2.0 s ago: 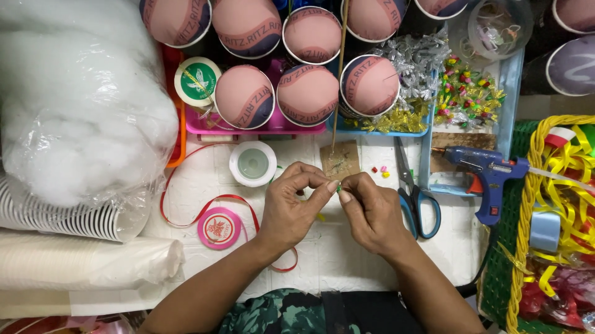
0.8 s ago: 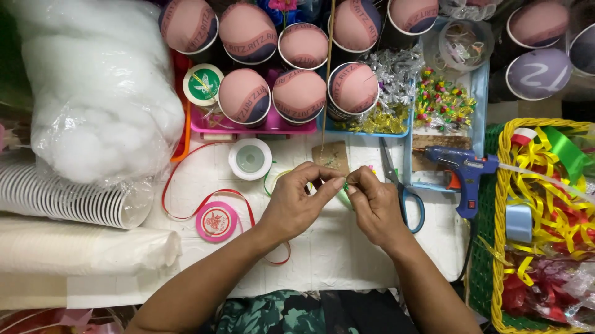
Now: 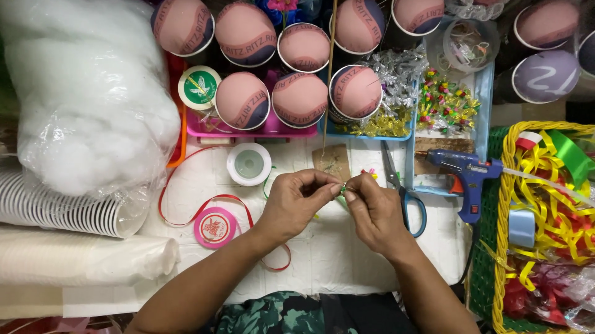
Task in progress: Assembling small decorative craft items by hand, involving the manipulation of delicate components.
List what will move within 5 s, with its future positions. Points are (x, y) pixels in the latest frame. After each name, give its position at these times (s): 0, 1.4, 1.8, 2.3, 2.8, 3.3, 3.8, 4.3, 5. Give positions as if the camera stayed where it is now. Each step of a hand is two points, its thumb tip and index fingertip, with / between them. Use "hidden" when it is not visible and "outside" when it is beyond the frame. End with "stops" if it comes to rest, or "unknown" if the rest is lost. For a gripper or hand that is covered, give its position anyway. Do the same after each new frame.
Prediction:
small green ribbon ornament: (343, 189) (342, 214) (336, 201) (333, 203) (332, 198) (332, 195) (334, 194) (338, 194) (345, 196)
left hand: (338, 186)/(341, 181) (336, 214)/(345, 207) (328, 205)/(337, 193) (332, 205)/(339, 191) (325, 200)/(319, 166) (327, 200)/(318, 185) (330, 198)/(324, 188) (335, 189)/(338, 183) (343, 198)/(344, 186)
right hand: (352, 192)/(346, 196) (348, 174)/(342, 182) (350, 193)/(337, 211) (353, 177)/(343, 183) (363, 183)/(340, 184) (335, 192)/(333, 193) (338, 189)/(336, 191) (344, 187)/(344, 189) (350, 187)/(350, 191)

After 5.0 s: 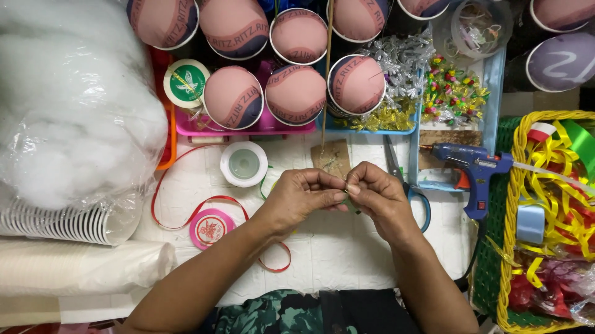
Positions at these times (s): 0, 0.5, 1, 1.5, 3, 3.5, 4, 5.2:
small green ribbon ornament: (346, 196) (344, 206) (336, 200) (331, 199) (323, 201) (327, 199) (332, 206) (331, 227)
left hand: (345, 198)/(345, 185) (347, 204)/(351, 195) (335, 193)/(339, 190) (329, 187)/(335, 189) (325, 184)/(324, 185) (326, 182)/(328, 183) (333, 187)/(334, 191) (344, 209)/(345, 210)
right hand: (351, 186)/(351, 190) (348, 186)/(347, 188) (344, 183)/(338, 195) (341, 197)/(355, 207) (350, 195)/(365, 206) (363, 168)/(365, 186) (361, 170)/(367, 187) (348, 171)/(348, 185)

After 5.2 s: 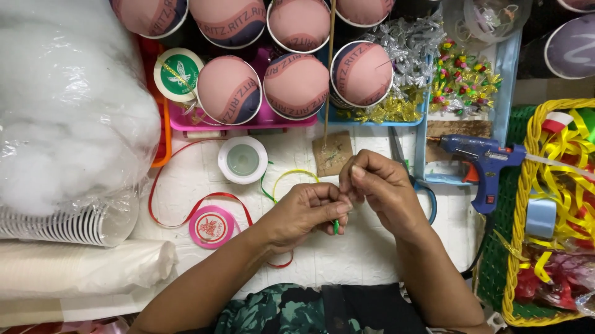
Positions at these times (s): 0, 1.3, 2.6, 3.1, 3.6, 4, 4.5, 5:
small green ribbon ornament: (336, 225) (329, 213) (337, 197) (338, 188) (343, 196) (335, 208) (327, 210) (329, 206)
left hand: (348, 207)/(350, 207) (334, 189)/(338, 189) (333, 194)/(331, 187) (328, 191)/(327, 191) (328, 199)/(329, 202) (331, 197)/(330, 192) (333, 195)/(325, 187) (332, 199)/(326, 193)
right hand: (353, 168)/(353, 183) (351, 197)/(343, 185) (334, 198)/(340, 206) (343, 214)/(339, 211) (342, 190)/(335, 189) (364, 175)/(358, 174) (348, 197)/(346, 197) (336, 196)/(341, 203)

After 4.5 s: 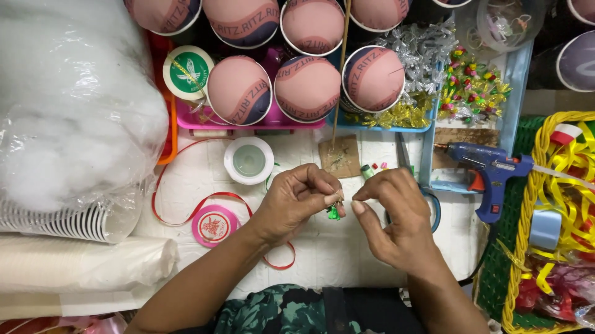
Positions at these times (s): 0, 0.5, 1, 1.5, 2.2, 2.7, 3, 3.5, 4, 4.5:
small green ribbon ornament: (333, 212) (336, 209) (338, 207) (338, 204) (333, 202) (334, 208) (336, 218) (333, 204) (328, 196) (332, 198)
left hand: (339, 198)/(332, 190) (338, 202)/(333, 196) (337, 199)/(337, 202) (338, 199)/(337, 201) (334, 197)/(331, 194) (337, 202)/(337, 194) (343, 212)/(344, 204) (334, 197)/(346, 191) (336, 190)/(343, 175) (334, 190)/(342, 178)
right hand: (355, 201)/(353, 201) (344, 199)/(348, 207) (341, 198)/(344, 203) (349, 197)/(348, 204) (340, 202)/(342, 202) (357, 193)/(357, 195) (353, 176)/(354, 176) (344, 212)/(344, 209) (358, 204)/(352, 195) (340, 197)/(342, 198)

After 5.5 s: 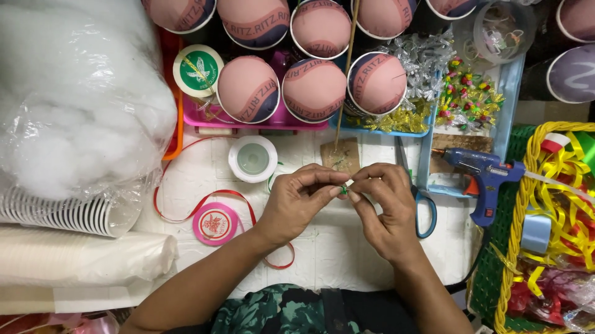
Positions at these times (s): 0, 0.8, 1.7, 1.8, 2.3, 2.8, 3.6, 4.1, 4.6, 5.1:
small green ribbon ornament: (344, 189) (342, 192) (337, 193) (338, 194) (337, 194) (343, 202) (342, 209) (325, 200) (327, 205) (330, 199)
left hand: (339, 188)/(346, 174) (333, 185)/(344, 177) (332, 181)/(334, 170) (331, 180)/(332, 170) (325, 177)/(317, 173) (333, 186)/(323, 182) (340, 194)/(335, 191) (328, 177)/(327, 171) (332, 180)/(331, 171) (338, 175)/(341, 168)

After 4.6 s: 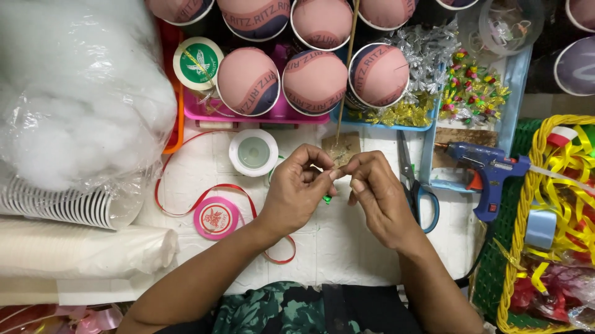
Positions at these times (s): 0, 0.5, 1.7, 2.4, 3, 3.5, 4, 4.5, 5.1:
small green ribbon ornament: (327, 199) (330, 193) (344, 205) (328, 193) (332, 190) (336, 186) (347, 186) stops
left hand: (333, 174)/(331, 165) (338, 168)/(342, 161) (348, 182)/(348, 159) (334, 168)/(335, 143) (337, 174)/(336, 140) (333, 170)/(335, 137) (334, 173)/(333, 133) (336, 186)/(337, 133) (345, 173)/(350, 150)
right hand: (358, 178)/(354, 192) (357, 173)/(352, 182) (357, 167)/(353, 176) (370, 176)/(364, 190) (349, 176)/(345, 164) (346, 173)/(342, 166) (358, 165)/(350, 170) (359, 163)/(357, 176) (358, 175)/(353, 181)

